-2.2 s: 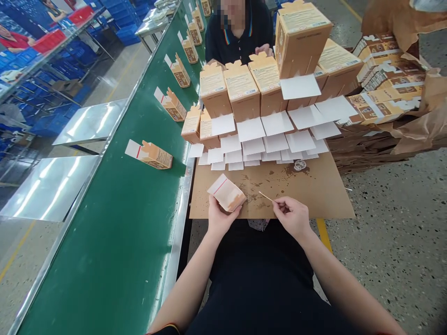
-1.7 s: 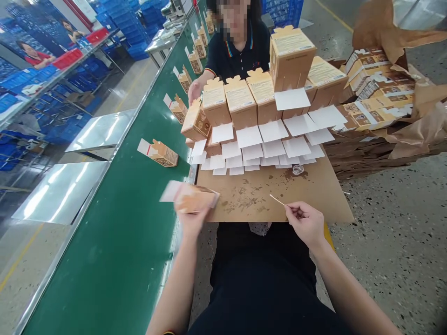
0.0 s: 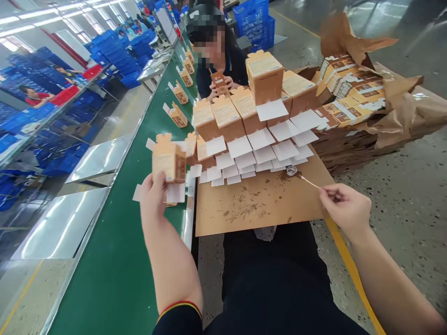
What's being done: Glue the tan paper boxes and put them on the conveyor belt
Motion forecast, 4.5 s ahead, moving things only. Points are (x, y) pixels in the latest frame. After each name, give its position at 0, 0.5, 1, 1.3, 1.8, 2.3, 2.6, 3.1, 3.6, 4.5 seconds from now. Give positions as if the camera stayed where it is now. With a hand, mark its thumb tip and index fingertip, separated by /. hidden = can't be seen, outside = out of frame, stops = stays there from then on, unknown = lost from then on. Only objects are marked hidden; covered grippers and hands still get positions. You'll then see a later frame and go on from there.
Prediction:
thin glue swab: (311, 182) (300, 169) (246, 223) (255, 207) (271, 204) (278, 194) (290, 191) (293, 191) (299, 172) (251, 218)
tan paper box: (169, 163) (213, 206) (213, 200) (218, 200) (225, 206) (145, 231) (133, 218) stops
tan paper box: hidden hidden (188, 135) (188, 135) (188, 135) (188, 135) (188, 135) (179, 131) (200, 213) (216, 198)
left hand: (164, 169)/(165, 172) (226, 214)/(216, 204) (226, 208)/(214, 201) (233, 211)/(218, 202) (237, 218)/(219, 205) (166, 230)/(136, 238) (128, 207)/(108, 205) (187, 145)/(176, 142) (190, 223)/(203, 210) (231, 210)/(216, 200)
right hand: (318, 189)/(319, 193) (300, 171)/(308, 176) (254, 225)/(255, 233) (263, 211)/(262, 217) (277, 207)/(279, 214) (285, 199)/(287, 203) (295, 196)/(298, 199) (301, 197)/(302, 201) (297, 172)/(305, 176) (258, 220)/(259, 227)

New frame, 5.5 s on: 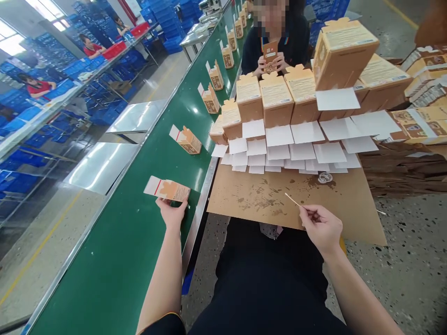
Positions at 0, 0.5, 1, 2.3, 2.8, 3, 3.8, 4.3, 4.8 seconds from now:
thin glue swab: (293, 201) (317, 200) (338, 209) (342, 196) (329, 180) (319, 184) (268, 204) (287, 206) (307, 202)
tan paper box: (172, 191) (208, 103) stops
tan paper box: hidden hidden (211, 112) (177, 116) (223, 188) (228, 184) (238, 190) (193, 186) (191, 143)
left hand: (188, 197)/(167, 196) (185, 192)/(165, 191) (214, 128)/(211, 130) (185, 125)/(185, 122) (231, 197)/(224, 184) (236, 193)/(226, 182) (246, 204)/(230, 188) (209, 190)/(187, 184) (172, 188)/(153, 186)
right hand: (300, 207)/(299, 211) (322, 208)/(324, 212) (342, 220)/(345, 222) (349, 208)/(348, 211) (338, 185)/(339, 189) (319, 195)/(317, 197) (275, 210)/(273, 215) (291, 211)/(290, 217) (312, 207)/(310, 211)

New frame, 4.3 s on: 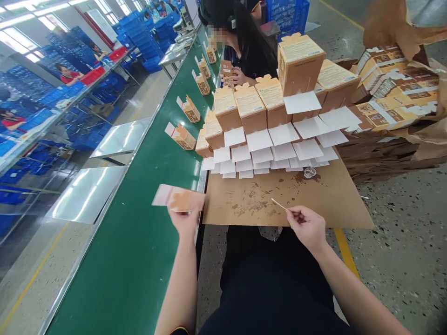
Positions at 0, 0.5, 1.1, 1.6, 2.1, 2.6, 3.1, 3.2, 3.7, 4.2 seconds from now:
thin glue swab: (280, 205) (297, 198) (322, 181) (319, 173) (251, 218) (271, 210) (277, 206) (277, 204) (298, 201) (325, 191)
tan paper box: (183, 200) (188, 110) stops
tan paper box: (204, 142) (204, 142) (187, 152) (219, 192) (221, 191) (232, 204) (168, 204) (166, 201) (160, 185) (160, 185)
tan paper box: hidden hidden hidden hidden (203, 140) (203, 140) (203, 140) (203, 140) (203, 140) (184, 151)
left hand: (202, 201)/(180, 199) (163, 204)/(144, 206) (189, 158)/(190, 158) (227, 203)/(218, 195) (231, 202)/(219, 194) (244, 216)/(226, 205) (192, 203)/(167, 205) (188, 204)/(163, 205) (189, 152)/(184, 151) (187, 160)/(185, 160)
right hand: (284, 209)/(285, 216) (302, 203)/(302, 207) (327, 190)/(328, 194) (320, 178)/(323, 184) (258, 219)/(260, 228) (278, 214)/(278, 222) (284, 210)/(284, 216) (284, 208)/(284, 214) (305, 206)/(306, 211) (331, 197)/(331, 204)

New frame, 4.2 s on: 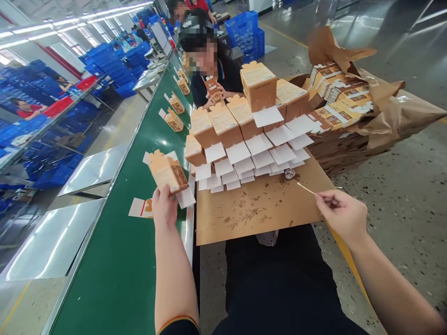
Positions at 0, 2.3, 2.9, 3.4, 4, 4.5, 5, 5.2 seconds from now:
thin glue swab: (307, 189) (270, 203) (292, 200) (296, 176) (246, 221) (255, 208) (267, 208) (274, 204)
tan paper box: (168, 173) (148, 231) (158, 179) stops
tan paper box: hidden (187, 159) (188, 156) (191, 215) (212, 208) (190, 218) (163, 232) (146, 240)
left hand: (172, 182)/(170, 181) (164, 234)/(130, 247) (188, 160)/(184, 164) (199, 224)/(192, 208) (228, 213)/(215, 204) unknown
right hand: (312, 194)/(314, 199) (277, 207)/(278, 212) (298, 204)/(299, 208) (297, 177)/(304, 182) (255, 224)/(256, 231) (262, 211)/(263, 217) (272, 211)/(274, 216) (279, 207)/(281, 210)

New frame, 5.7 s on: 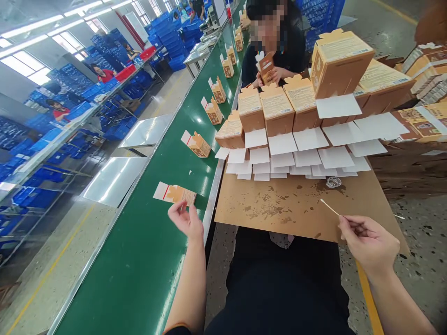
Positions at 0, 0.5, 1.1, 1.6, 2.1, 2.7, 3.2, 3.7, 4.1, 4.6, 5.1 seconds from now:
thin glue swab: (330, 208) (341, 213) (337, 185) (271, 216) (275, 213) (288, 217) (301, 209) (319, 211) (330, 214) (264, 216) (269, 208)
tan paper box: (230, 132) (231, 131) (227, 199) (242, 193) (246, 195) (242, 202) (177, 192) stops
tan paper box: hidden hidden hidden hidden hidden (231, 132) (231, 132) (231, 132) (203, 142) (229, 195) (235, 193)
left hand: (189, 203)/(177, 204) (225, 128)/(221, 133) (227, 211)/(222, 195) (248, 202)/(235, 190) (254, 207)/(236, 193) (246, 209)/(230, 201) (189, 208)/(165, 208) unknown
right hand: (337, 215)/(336, 219) (350, 223)/(347, 226) (339, 188)/(343, 194) (282, 223)/(281, 230) (281, 219)/(280, 225) (296, 223)/(296, 231) (309, 215)/(309, 222) (327, 219)/(326, 223) (339, 222)/(336, 227) (272, 222)/(272, 229) (276, 215)/(274, 221)

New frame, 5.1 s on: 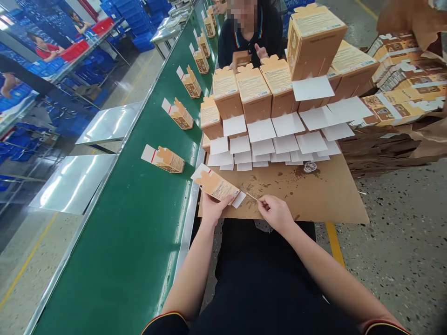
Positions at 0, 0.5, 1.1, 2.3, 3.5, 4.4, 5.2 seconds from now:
thin glue swab: (253, 197) (266, 201) (271, 198) (322, 175) (263, 199) (276, 195) (307, 197)
tan paper box: (218, 185) (230, 192) (153, 201) (171, 148) stops
tan paper box: hidden (200, 127) (200, 127) (177, 152) (229, 191) (152, 198) (151, 182)
left hand: (233, 195)/(217, 184) (241, 202)/(224, 191) (176, 199)/(152, 198) (185, 163)/(181, 157) (239, 201)/(223, 189) (173, 197)/(149, 201) (190, 119)/(192, 127)
right hand: (260, 203)/(259, 209) (272, 206)/(273, 213) (278, 203)/(278, 208) (328, 185)/(328, 188) (269, 205)/(269, 211) (282, 200)/(283, 206) (314, 204)/(312, 207)

